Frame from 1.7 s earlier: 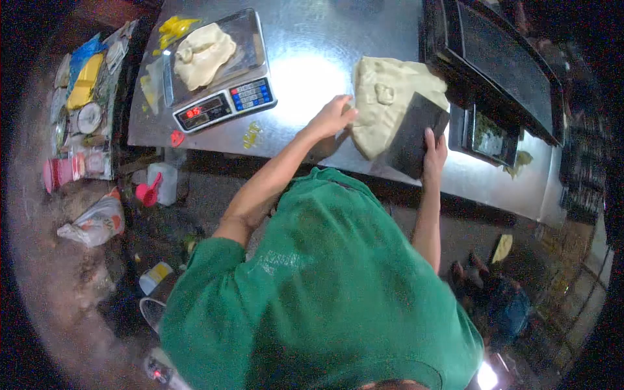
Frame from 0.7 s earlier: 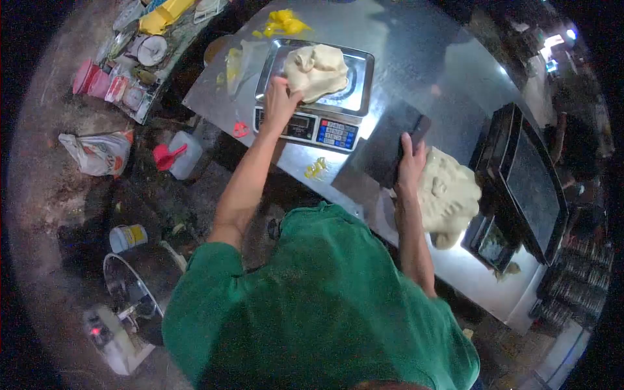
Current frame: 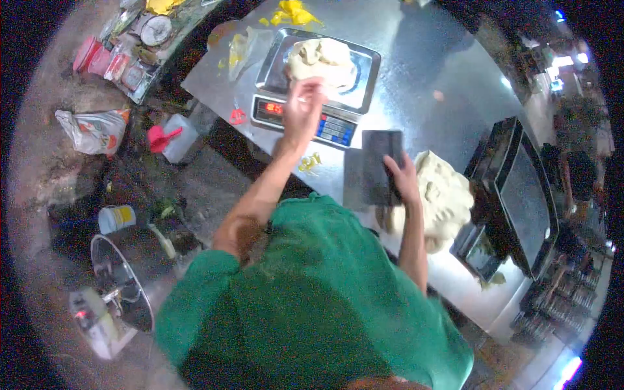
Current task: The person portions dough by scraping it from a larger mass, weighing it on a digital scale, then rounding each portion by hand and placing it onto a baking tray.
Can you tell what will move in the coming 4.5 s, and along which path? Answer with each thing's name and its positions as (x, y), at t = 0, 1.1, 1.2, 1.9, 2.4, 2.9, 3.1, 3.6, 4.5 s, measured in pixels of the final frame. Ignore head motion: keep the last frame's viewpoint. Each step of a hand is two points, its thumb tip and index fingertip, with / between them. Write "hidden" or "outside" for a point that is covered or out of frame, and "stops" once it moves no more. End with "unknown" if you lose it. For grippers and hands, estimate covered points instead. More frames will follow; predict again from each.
dark rectangular dough scraper: (381, 168) (451, 201) stops
pale dough portion: (320, 63) (320, 63) (320, 63) (314, 53) (414, 111) (425, 229) (426, 209) (467, 234) (449, 258)
left hand: (322, 89)/(320, 82) (344, 120)/(343, 112) (326, 108)/(324, 97) (335, 108)/(332, 106) (369, 96)/(377, 102) (420, 186)/(425, 184) (430, 185)/(427, 178) (435, 194)/(428, 199) (469, 224)/(461, 233)
right hand: (387, 157)/(389, 150) (423, 142)/(424, 134) (377, 114)/(375, 96) (329, 56)/(335, 49) (434, 107)/(437, 108) (451, 226)/(434, 210) (459, 225)/(450, 208) (493, 227)/(482, 215) (473, 251)/(459, 228)

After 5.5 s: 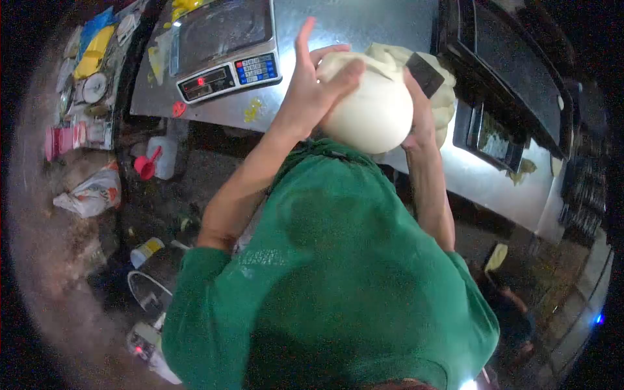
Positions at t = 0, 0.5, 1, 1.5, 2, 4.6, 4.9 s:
pale dough portion: (367, 103) (350, 118) (338, 120) (326, 114) (275, 62) (327, 15) (327, 17)
left hand: (363, 67)/(332, 34) (352, 80)/(366, 100) (337, 79)/(343, 69) (328, 84)/(340, 53) (288, 5)/(301, 0) outside (298, 7)/(295, 8)
right hand: (404, 70)/(381, 71) (374, 62)/(356, 64) (342, 90)/(339, 94) (351, 77)/(349, 68) (291, 38)/(291, 35) outside outside

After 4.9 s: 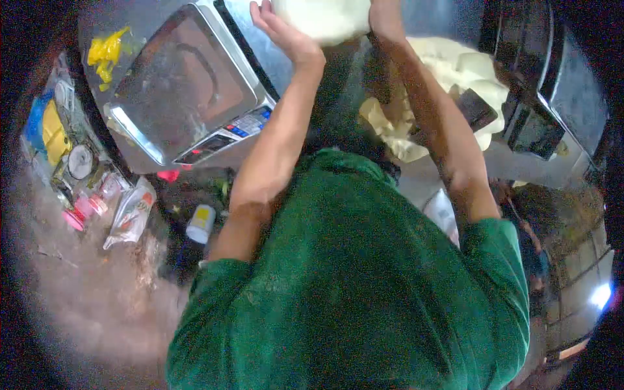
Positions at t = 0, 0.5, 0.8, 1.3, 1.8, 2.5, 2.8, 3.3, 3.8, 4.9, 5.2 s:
dark rectangular dough scraper: (470, 111) (470, 111) (470, 111) (470, 111) (470, 111) (470, 111) (470, 111) (470, 111) (470, 111) (433, 107) (415, 91)
pale dough portion: (324, 17) hidden hidden hidden (334, 8) (394, 260) (400, 247) (473, 303) hidden hidden hidden

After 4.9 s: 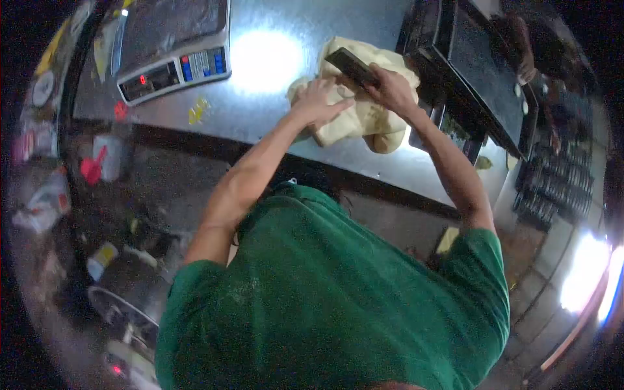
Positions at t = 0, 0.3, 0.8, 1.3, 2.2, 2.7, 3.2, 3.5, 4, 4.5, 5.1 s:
dark rectangular dough scraper: (352, 67) (339, 71) (315, 76) (413, 123) (339, 113) (337, 112) (380, 135) (404, 161) (404, 139) (350, 127) (310, 119)
pale dough portion: hidden hidden (328, 125) (334, 111) (169, 26) (159, 14) stops
small dough piece: hidden hidden hidden hidden hidden hidden hidden hidden hidden (329, 126) outside
left hand: (348, 105)/(333, 77) (350, 94)/(332, 76) (345, 149)/(329, 125) (348, 133)/(357, 113) (155, 15)/outside (206, 19)/(188, 1) (344, 122)/(344, 117) (353, 134)/(352, 103) (353, 136)/(366, 128) (324, 135)/(328, 134) (161, 1)/outside
right hand: (365, 87)/(370, 71) (345, 82)/(350, 67) (326, 83)/(330, 69) (412, 125)/(424, 118) (338, 108)/(351, 99) (337, 105)/(352, 97) (384, 130)/(395, 123) (411, 157)/(420, 149) (411, 135)/(419, 128) (350, 127)/(363, 117) (314, 113)/(324, 105)

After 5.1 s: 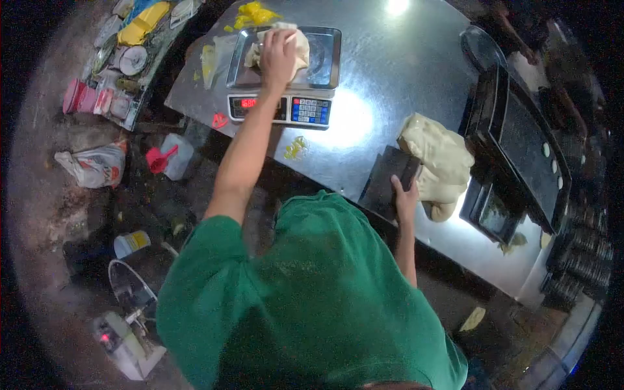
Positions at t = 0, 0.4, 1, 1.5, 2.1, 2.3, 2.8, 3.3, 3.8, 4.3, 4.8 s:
dark rectangular dough scraper: (391, 181) (435, 209) (436, 210) (404, 179) (401, 173) (375, 156) (372, 159) (404, 188) (434, 220) (444, 215) (390, 168)
small dough piece: hidden hidden (417, 184) (379, 180) (368, 152) (361, 152) (293, 51) hidden hidden hidden hidden
left hand: (298, 45)/(295, 37) (392, 134)/(390, 129) (413, 191)/(414, 183) (378, 179)/(373, 177) (365, 154)/(363, 142) (359, 151)/(359, 149) (309, 58)/(304, 34) (343, 92)/(340, 75) (378, 160)/(388, 147) (409, 157)/(399, 157) (261, 70)/(264, 63)
right hand: (395, 177)/(402, 173) (441, 207)/(446, 206) (439, 206)/(448, 199) (405, 173)/(418, 165) (403, 167)/(416, 161) (374, 162)/(386, 154) (375, 152)/(385, 147) (412, 182)/(420, 175) (441, 216)/(444, 210) (447, 213)/(451, 206) (396, 162)/(403, 154)

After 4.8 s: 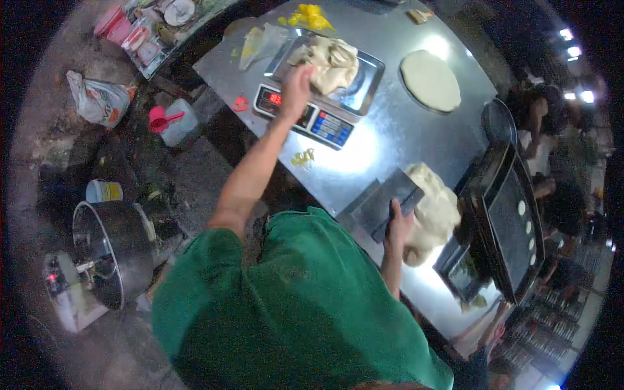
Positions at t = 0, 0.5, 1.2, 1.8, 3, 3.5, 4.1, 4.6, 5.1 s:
dark rectangular dough scraper: (387, 205) (336, 57) (364, 156) (428, 254) (376, 132) (314, 86) (407, 252) (419, 267) (431, 224)
pale dough portion: (328, 63) (310, 58) (331, 66) (331, 66) (335, 68) (340, 57) (331, 64) stops
left hand: (307, 74)/(312, 69) (291, 56)/(290, 52) (302, 28)/(308, 29) (406, 204)/(405, 199) (341, 50)/(343, 44) (331, 23)/(332, 22) (445, 167)/(444, 153) (419, 211)/(418, 203) (280, 193)/(283, 190)
right hand: (395, 201)/(402, 196) (336, 50)/(347, 47) (375, 150)/(381, 147) (435, 253)/(444, 248) (380, 126)/(387, 119) (322, 77)/(334, 71) (414, 252)/(419, 251) (426, 266)/(428, 263) (458, 194)/(460, 191)

